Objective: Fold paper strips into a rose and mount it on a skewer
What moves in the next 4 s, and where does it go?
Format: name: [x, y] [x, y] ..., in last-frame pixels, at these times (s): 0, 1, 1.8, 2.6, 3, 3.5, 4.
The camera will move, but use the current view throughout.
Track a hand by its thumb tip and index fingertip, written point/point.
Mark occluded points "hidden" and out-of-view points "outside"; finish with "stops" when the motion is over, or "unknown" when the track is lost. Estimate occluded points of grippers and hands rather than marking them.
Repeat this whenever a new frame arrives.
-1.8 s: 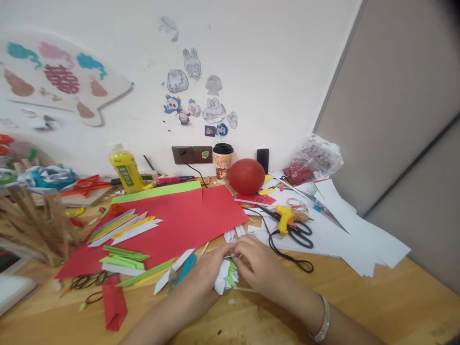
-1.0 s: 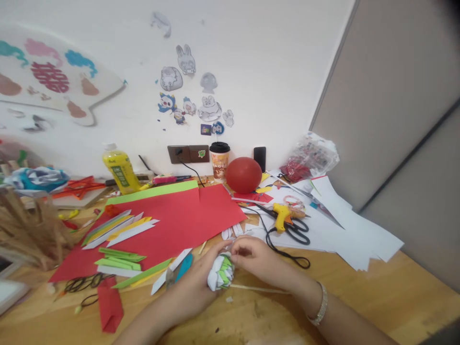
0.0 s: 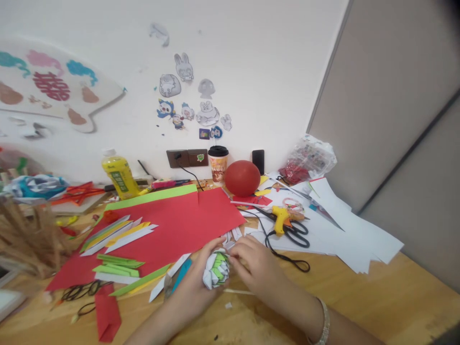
green and white paper rose: [217, 269] [204, 253] [203, 256] [216, 268] [218, 275] [219, 275] [212, 286]
folded white paper strip: hidden [236, 236] [236, 236] [224, 250] [222, 257] [224, 252] [218, 260]
wooden skewer: [243, 292] [220, 297] [229, 288] stops
left hand: [223, 279]/[223, 241] [219, 256]/[211, 236] [216, 257]/[211, 239] [225, 269]/[226, 251] [226, 277]/[231, 256] [227, 269]/[232, 252] [220, 265]/[222, 272]
right hand: [232, 257]/[231, 265] [227, 298]/[228, 288] [241, 246]/[239, 252] [229, 253]/[227, 259] [227, 258]/[227, 261] [228, 260]/[230, 264] [223, 265]/[222, 271]

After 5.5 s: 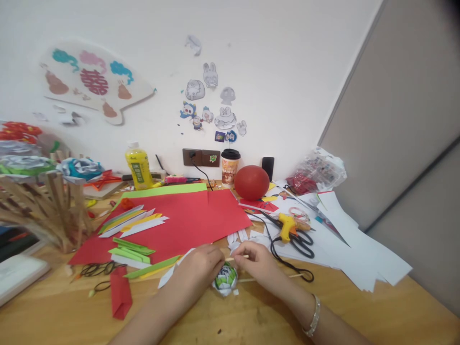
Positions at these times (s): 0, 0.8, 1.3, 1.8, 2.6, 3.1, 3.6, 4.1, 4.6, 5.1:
green and white paper rose: [226, 278] [226, 278] [227, 268] [229, 265] [231, 264] [231, 265] [232, 265] [231, 266] [232, 268] [232, 270]
folded white paper strip: [229, 259] [227, 257] [236, 247] [233, 248] [235, 249] hidden hidden hidden hidden hidden
left hand: [220, 259]/[219, 271] [220, 258]/[215, 264] [223, 282]/[234, 257] [228, 275]/[238, 249] [232, 276]/[239, 245] [231, 277]/[238, 245] [233, 276]/[241, 246] [232, 276]/[241, 248] [231, 279]/[241, 248] [230, 281]/[243, 254]
right hand: [236, 259]/[236, 262] [234, 259]/[228, 260] [243, 246]/[237, 248] [234, 257]/[233, 259] [239, 255]/[237, 260] [239, 252]/[237, 258] [238, 254]/[238, 260] [237, 255]/[237, 258] [235, 258]/[236, 262] [237, 256]/[235, 258]

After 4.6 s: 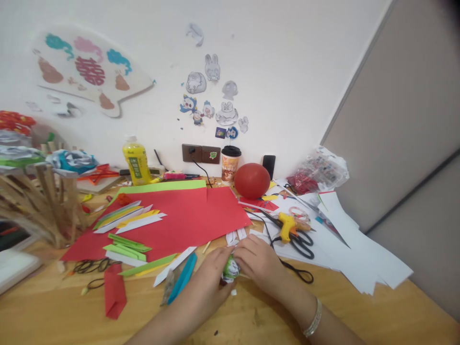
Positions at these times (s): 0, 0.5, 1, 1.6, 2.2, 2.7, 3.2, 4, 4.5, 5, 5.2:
green and white paper rose: [231, 269] [230, 271] [231, 269] [231, 268] [231, 269] [231, 268] [228, 257] [229, 264] stops
right hand: [234, 257]/[234, 262] [235, 256]/[234, 258] [236, 255]/[238, 259] [238, 257]/[233, 258] [236, 254]/[239, 257] [238, 249]/[240, 251] [238, 249]/[237, 249] [237, 254]/[236, 259] [243, 256]/[238, 259] stops

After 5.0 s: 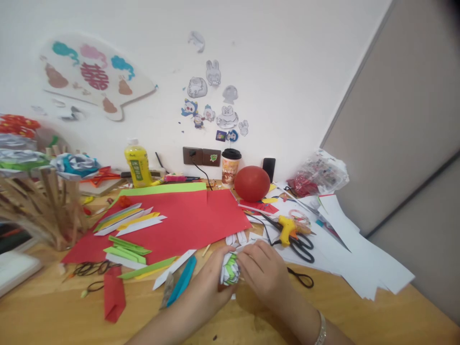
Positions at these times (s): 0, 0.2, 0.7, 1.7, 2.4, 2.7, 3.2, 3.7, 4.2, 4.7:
left hand: [232, 281]/[237, 250] [230, 282]/[238, 251] [229, 281]/[240, 252] [228, 290]/[245, 256] [225, 275]/[238, 250] [223, 277]/[239, 252] stops
right hand: [243, 260]/[236, 260] [240, 260]/[235, 262] [238, 256]/[238, 258] [237, 268]/[236, 251] [239, 259]/[240, 258] [241, 258]/[238, 261] [240, 256]/[238, 260] [238, 256]/[239, 263] stops

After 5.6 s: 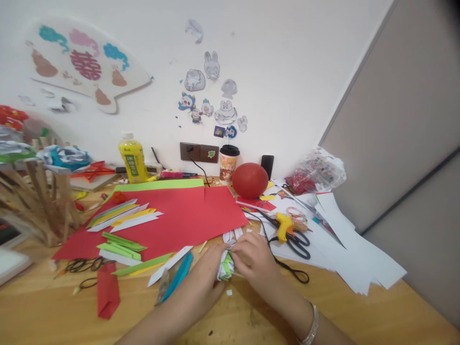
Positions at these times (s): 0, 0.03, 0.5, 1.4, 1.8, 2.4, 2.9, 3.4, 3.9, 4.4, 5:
green and white paper rose: [226, 265] [226, 265] [225, 267] [226, 270] [228, 277] [227, 274] [225, 277] [225, 277] [225, 278] [226, 279] [225, 282]
left hand: [221, 274]/[239, 247] [221, 275]/[239, 247] [220, 276]/[237, 254] [219, 281]/[237, 262] [222, 288]/[241, 257] [227, 289]/[237, 259] [221, 291]/[237, 262] [222, 293]/[238, 257] [223, 292]/[237, 254] [221, 294]/[237, 262] [219, 297]/[236, 271]
right hand: [234, 251]/[231, 256] [235, 251]/[232, 255] [234, 256]/[230, 257] [232, 255]/[230, 260] [233, 261]/[233, 265] [236, 259]/[232, 244] [230, 268]/[229, 270] [237, 267]/[230, 269] [237, 266]/[226, 266] [234, 266]/[225, 268] [231, 265]/[229, 270]

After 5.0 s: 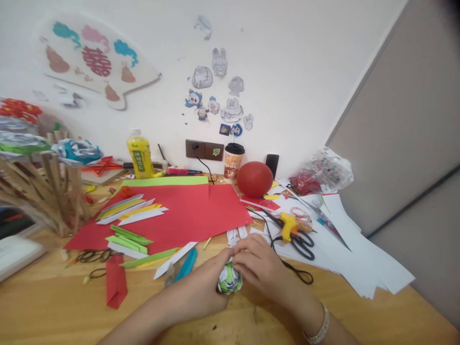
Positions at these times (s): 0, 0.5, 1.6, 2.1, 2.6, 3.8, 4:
green and white paper rose: [229, 278] [229, 278] [231, 261] [226, 259] [229, 255] [231, 263] [232, 265]
left hand: [223, 292]/[240, 268] [224, 292]/[243, 264] [231, 276]/[235, 246] [225, 272]/[234, 242] [232, 265]/[235, 240] [225, 271]/[241, 244] [226, 274]/[243, 245]
right hand: [236, 261]/[234, 266] [236, 261]/[235, 265] [241, 250]/[235, 252] [240, 255]/[234, 255] [245, 249]/[240, 256] [240, 252]/[236, 256] [239, 249]/[240, 258]

